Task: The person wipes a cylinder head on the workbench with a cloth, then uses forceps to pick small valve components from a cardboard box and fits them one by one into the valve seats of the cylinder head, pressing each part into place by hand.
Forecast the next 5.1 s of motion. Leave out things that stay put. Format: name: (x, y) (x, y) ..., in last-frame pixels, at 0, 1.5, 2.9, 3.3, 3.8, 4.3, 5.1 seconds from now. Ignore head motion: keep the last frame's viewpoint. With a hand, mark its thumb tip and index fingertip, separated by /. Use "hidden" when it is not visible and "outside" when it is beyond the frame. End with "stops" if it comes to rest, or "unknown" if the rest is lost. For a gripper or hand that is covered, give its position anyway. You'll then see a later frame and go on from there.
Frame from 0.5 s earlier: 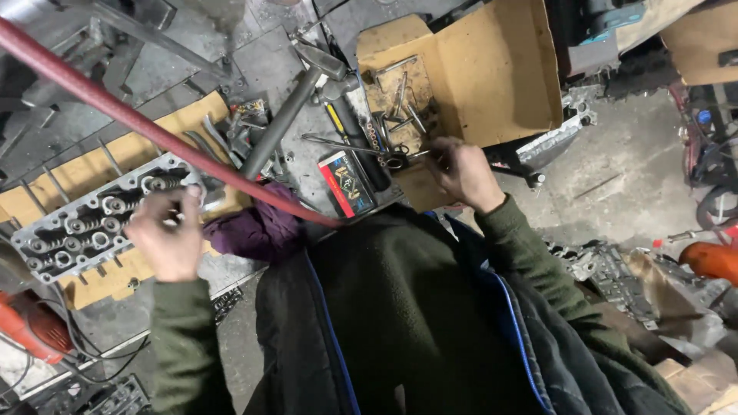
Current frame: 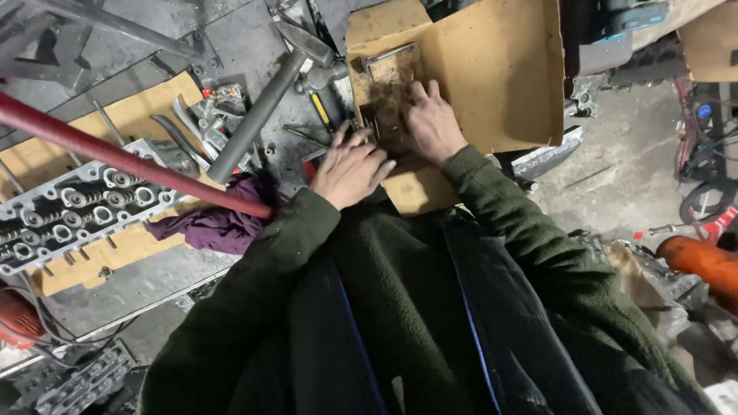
left hand: (389, 166)/(381, 158) (385, 86)/(385, 83) (410, 137)/(406, 141) (410, 132)/(412, 134) (393, 144)/(399, 130) (413, 116)/(416, 114) (405, 134)/(405, 129)
right hand: (403, 129)/(398, 108) (463, 140)/(472, 137) (464, 156)/(474, 149) (463, 159)/(473, 152) (469, 169)/(477, 160) (467, 166)/(477, 159) (460, 166)/(467, 159)

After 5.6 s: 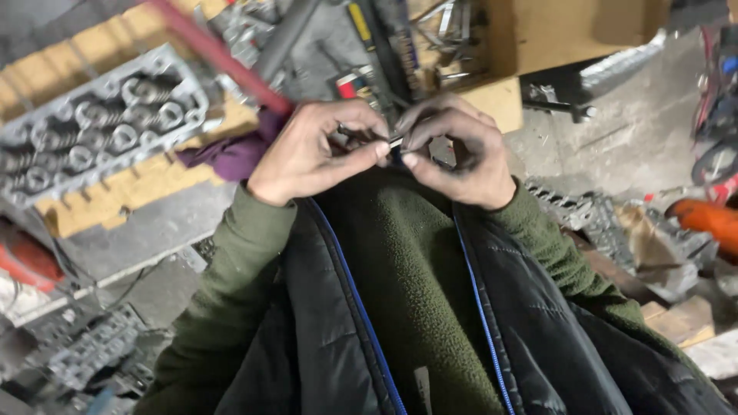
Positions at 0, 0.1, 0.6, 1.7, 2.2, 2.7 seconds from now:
aluminium cylinder head: (98, 127) (98, 127) (98, 127) (98, 127) (132, 105) (134, 127)
small metal valve part: (393, 143) (340, 162) (124, 220) (23, 165) hidden hidden
left hand: (384, 151)/(383, 139) (333, 166)/(335, 155) (116, 224)/(118, 213) (13, 164)/(5, 161) (58, 125)/(52, 126) (40, 143)/(41, 136)
right hand: (404, 155)/(412, 140) (348, 177)/(355, 160) (137, 211)/(125, 197) (52, 173)/(27, 164) (136, 159)/(129, 150) (177, 54)/(181, 28)

